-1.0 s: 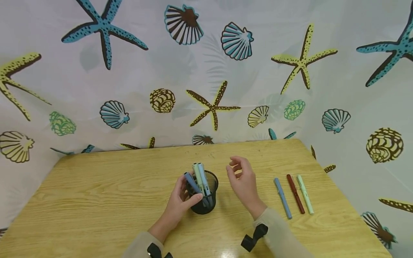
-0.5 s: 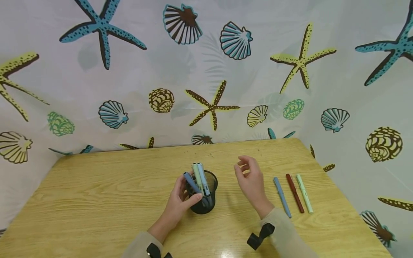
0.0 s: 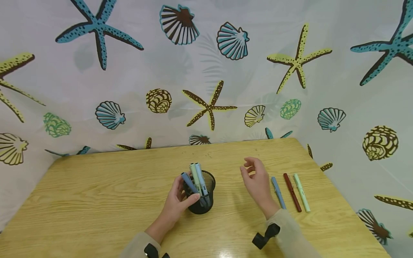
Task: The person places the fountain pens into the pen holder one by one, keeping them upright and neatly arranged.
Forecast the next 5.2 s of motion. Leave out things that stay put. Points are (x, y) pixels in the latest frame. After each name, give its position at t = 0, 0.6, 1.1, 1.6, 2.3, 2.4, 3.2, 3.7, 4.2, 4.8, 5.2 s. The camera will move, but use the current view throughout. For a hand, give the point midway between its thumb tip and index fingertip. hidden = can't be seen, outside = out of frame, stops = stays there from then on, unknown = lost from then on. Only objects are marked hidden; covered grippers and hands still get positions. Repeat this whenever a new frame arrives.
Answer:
blue fountain pen: (279, 196) (279, 196) (279, 196) (279, 196) (275, 185) (275, 185) (279, 196) (279, 195) (278, 191) (272, 185) (269, 182)
right hand: (228, 160) (237, 163) (245, 167) (253, 171) (256, 176) (256, 176) (259, 179) (259, 177) (256, 172) (249, 167) (246, 164)

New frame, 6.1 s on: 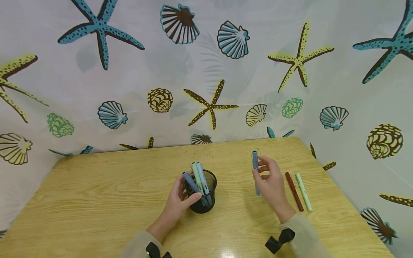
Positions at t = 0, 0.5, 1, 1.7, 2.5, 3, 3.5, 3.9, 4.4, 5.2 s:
blue fountain pen: (256, 173) (250, 169) (242, 165) (226, 164) (215, 165) (211, 173) (208, 184) stops
right hand: (239, 160) (234, 158) (228, 156) (215, 155) (205, 156) (202, 163) (204, 164) (207, 163) (214, 162) (227, 162)

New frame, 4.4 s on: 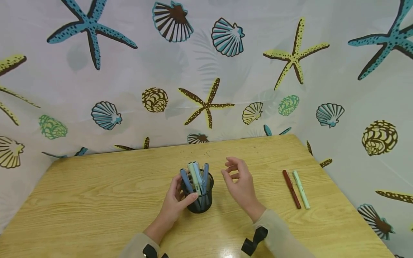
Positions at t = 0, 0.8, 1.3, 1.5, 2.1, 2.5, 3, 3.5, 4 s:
right hand: (211, 161) (224, 161) (234, 161) (239, 161) (250, 159) (260, 157) (270, 159) (269, 166) (267, 172)

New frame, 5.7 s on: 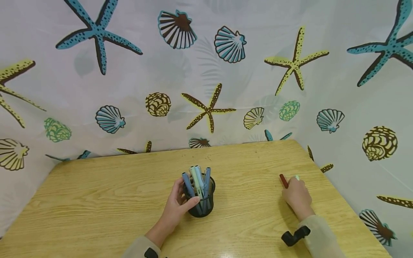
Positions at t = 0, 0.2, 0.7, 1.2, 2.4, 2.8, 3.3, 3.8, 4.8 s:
dark red fountain pen: (289, 192) (288, 190) (286, 186) (282, 179) (270, 170) (263, 169) (251, 170) (241, 170) (224, 166)
right hand: (269, 183) (268, 180) (266, 175) (262, 169) (252, 162) (248, 163) (237, 163) (227, 164) (212, 161)

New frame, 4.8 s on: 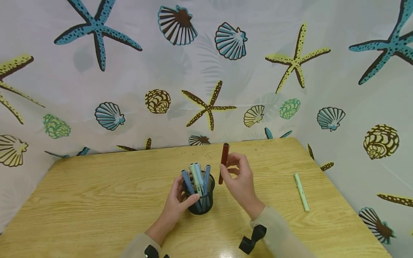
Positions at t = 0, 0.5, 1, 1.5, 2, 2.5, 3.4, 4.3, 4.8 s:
dark red fountain pen: (223, 163) (216, 163) (213, 170) (210, 183) stops
right hand: (211, 158) (205, 158) (202, 162) (201, 166) (207, 166) (215, 166) (231, 165) (248, 164) (260, 164)

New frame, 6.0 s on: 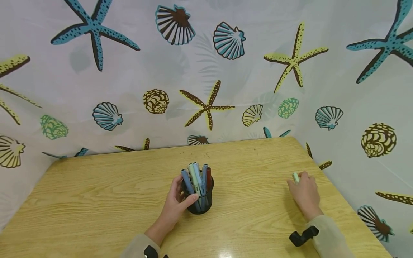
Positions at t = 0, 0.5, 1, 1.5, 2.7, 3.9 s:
pale green fountain pen: (297, 179) (297, 181) (298, 183) (298, 185) (291, 185) (267, 180)
right hand: (274, 173) (277, 175) (277, 177) (277, 179) (269, 170) (247, 164)

